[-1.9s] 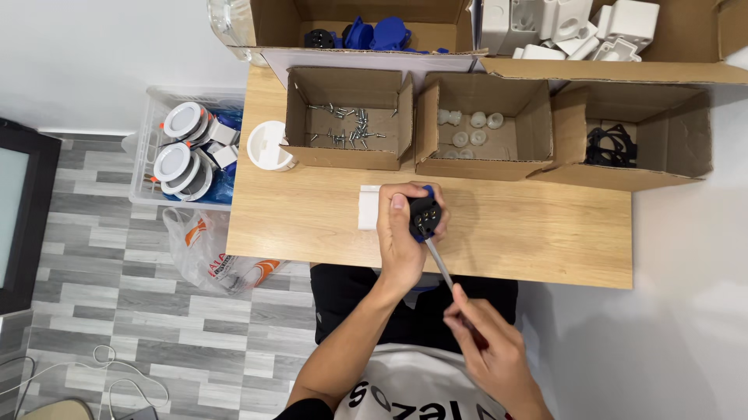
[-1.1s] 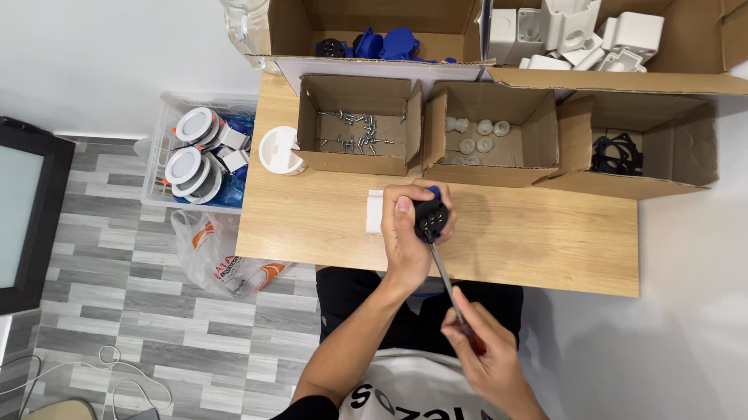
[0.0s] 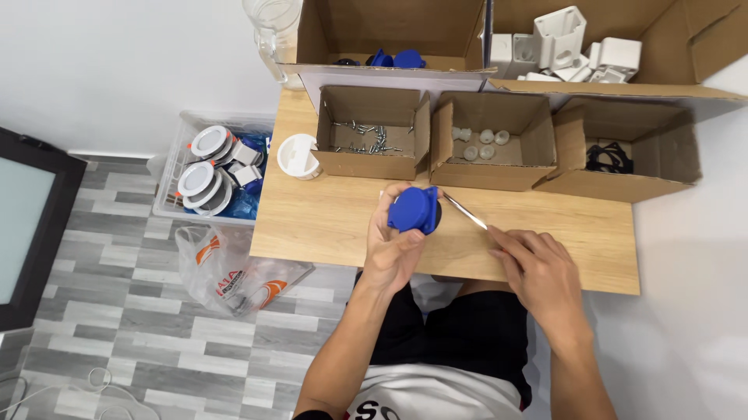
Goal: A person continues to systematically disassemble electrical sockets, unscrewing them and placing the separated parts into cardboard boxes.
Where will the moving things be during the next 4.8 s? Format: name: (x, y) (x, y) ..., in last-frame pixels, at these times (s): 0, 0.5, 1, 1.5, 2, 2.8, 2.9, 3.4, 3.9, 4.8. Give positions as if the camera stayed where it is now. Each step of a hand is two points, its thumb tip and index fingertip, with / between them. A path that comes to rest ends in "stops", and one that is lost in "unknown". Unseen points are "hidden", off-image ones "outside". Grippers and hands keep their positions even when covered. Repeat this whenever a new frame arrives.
blue flip-lid socket with black back: (415, 211) (446, 221) (442, 240) (434, 243) (443, 257) (450, 233) (452, 229) stops
left hand: (427, 241)/(413, 194) (442, 242)/(437, 209) (417, 240)/(445, 204) (409, 228)/(450, 209) (407, 236)/(457, 223) (428, 210)/(466, 214) (428, 207)/(465, 212) (430, 201)/(465, 208) (437, 200)/(470, 209) (442, 200)/(473, 210)
right hand: (496, 256)/(492, 241) (493, 250)/(487, 238) (489, 250)/(484, 234) (443, 296)/(451, 251) (444, 288)/(455, 257) (467, 222)/(461, 222) (474, 212)/(466, 217) (478, 203)/(470, 209) (484, 203)/(475, 210) (479, 212)/(468, 210)

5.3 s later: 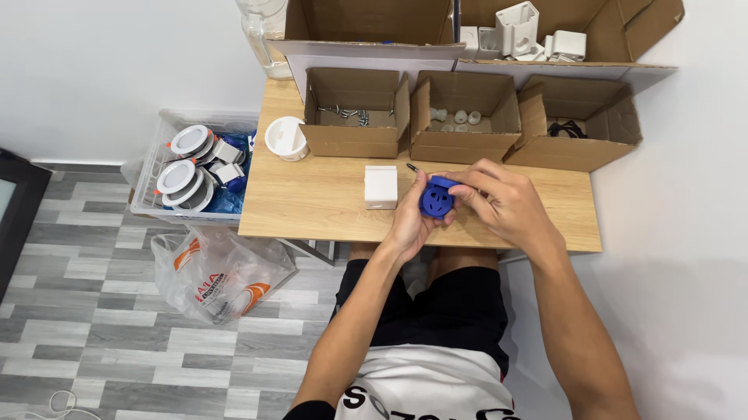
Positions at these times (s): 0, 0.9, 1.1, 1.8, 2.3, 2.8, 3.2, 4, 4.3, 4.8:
blue flip-lid socket with black back: (437, 198) (440, 199) (441, 199) (439, 199) (444, 194) (445, 186) stops
left hand: (423, 178)/(456, 183) (424, 176)/(459, 177) (423, 178)/(457, 178) (422, 175)/(457, 173) (435, 185)/(452, 179) (435, 187)/(441, 177) (434, 181)/(446, 163) (431, 182)/(440, 176) (428, 178)/(445, 172) (428, 177)/(452, 168)
right hand: (454, 190)/(448, 186) (452, 207)/(451, 195) (452, 213)/(455, 199) (442, 222)/(451, 187) (452, 209)/(452, 183) (453, 211)/(455, 207) (463, 204)/(467, 193) (454, 212)/(454, 206) (457, 211)/(455, 210) (456, 209)/(461, 197)

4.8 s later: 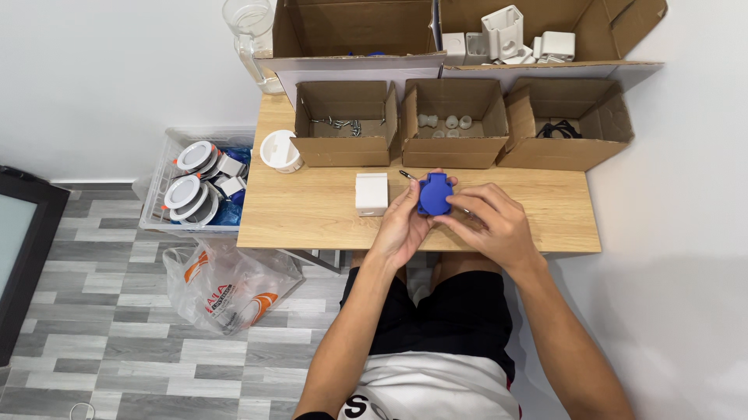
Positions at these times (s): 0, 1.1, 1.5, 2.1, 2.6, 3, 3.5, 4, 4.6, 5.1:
blue flip-lid socket with black back: (435, 195) (438, 196) (443, 200) (437, 203) (421, 126) (383, 10) hidden hidden hidden hidden
empty white socket housing: (372, 194) (372, 194) (372, 194) (372, 194) (372, 194) (372, 194) (372, 194) (375, 204) (429, 251) (424, 262)
left hand: (417, 184)/(442, 174) (420, 187)/(441, 177) (425, 193)/(443, 184) (423, 190)/(443, 183) (405, 123)/(428, 103) (403, 6)/outside (374, 144)/(375, 127) (395, 235)/(379, 190) (439, 302)/(403, 233) (417, 286)/(408, 238)
right hand: (445, 216)/(449, 204) (448, 212)/(461, 196) (465, 177)/(479, 168) (443, 224)/(454, 205) (428, 237)/(438, 218) (418, 232)/(423, 237) (419, 237)/(421, 238) (419, 246)/(424, 231) (434, 285)/(453, 235) (440, 290)/(439, 262)

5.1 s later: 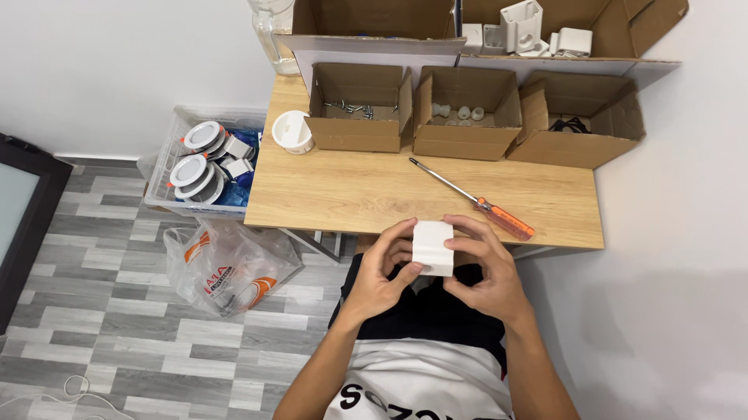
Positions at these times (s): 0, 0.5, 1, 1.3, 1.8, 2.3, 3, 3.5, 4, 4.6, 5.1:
empty white socket housing: (432, 247) (433, 256) (436, 263) (437, 261) (436, 264) (435, 270) (432, 265) (426, 261) (424, 263) (428, 260) (433, 260)
left hand: (424, 270)/(417, 224) (428, 292)/(415, 235) (435, 302)/(421, 247) (433, 301)/(417, 243) (429, 296)/(416, 244) (433, 309)/(424, 254) (427, 284)/(422, 242) (417, 286)/(411, 253) (419, 284)/(419, 245) (421, 285)/(414, 249) (423, 281)/(416, 255)
right hand: (446, 277)/(448, 247) (452, 274)/(446, 228) (454, 283)/(450, 240) (452, 289)/(452, 248) (459, 282)/(445, 238) (457, 278)/(446, 249) (445, 285)/(451, 249) (434, 299)/(447, 236) (427, 304)/(443, 241) (426, 296)/(443, 249) (430, 296)/(451, 250)

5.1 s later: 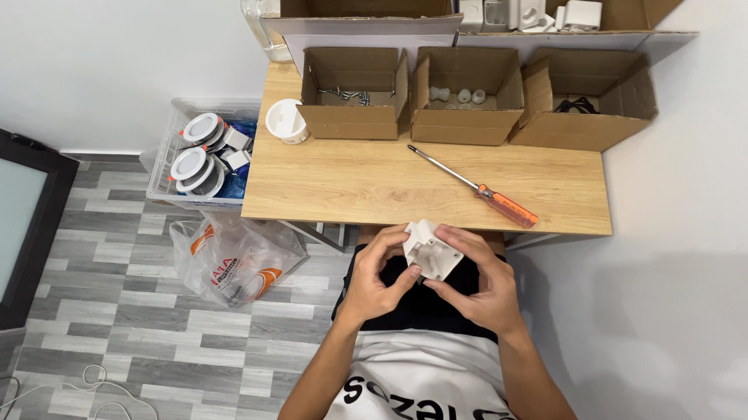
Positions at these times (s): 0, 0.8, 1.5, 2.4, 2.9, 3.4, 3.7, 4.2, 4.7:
empty white socket housing: (431, 251) (431, 257) (426, 250) (429, 255) (432, 259) (430, 269) (428, 269) (420, 260) (420, 245)
left hand: (422, 273)/(414, 246) (424, 282)/(425, 258) (423, 285)/(414, 248) (417, 277)/(408, 247) (422, 287)/(411, 256) (404, 276)/(426, 240) (411, 289)/(417, 239) (422, 299)/(405, 255) (410, 276)/(401, 249)
right hand: (429, 288)/(449, 241) (432, 295)/(455, 250) (449, 275)/(453, 230) (443, 296)/(465, 232) (437, 296)/(458, 237) (430, 297)/(450, 249) (435, 294)/(450, 256) (433, 305)/(441, 251) (433, 277)/(432, 240)

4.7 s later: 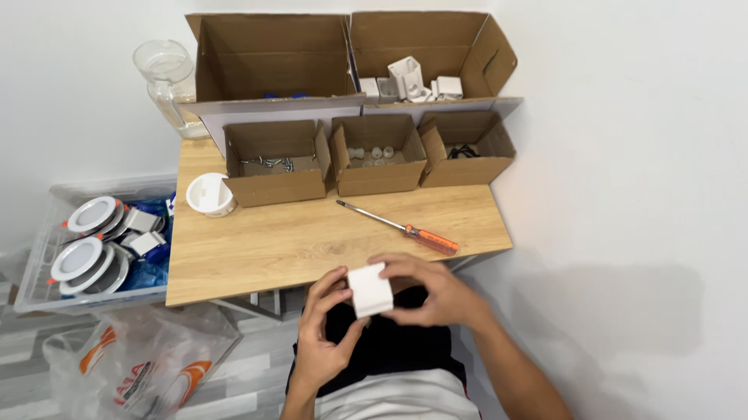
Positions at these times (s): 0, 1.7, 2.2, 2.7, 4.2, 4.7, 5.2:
empty white socket housing: (370, 291) (468, 96) (468, 96) (468, 96) hidden hidden hidden
left hand: (367, 322)/(354, 298) (322, 187)/(321, 193) (322, 318)/(322, 318) (327, 331)/(325, 331) (199, 215)/(176, 199) (202, 209)/(191, 194) (189, 215)/(158, 192)

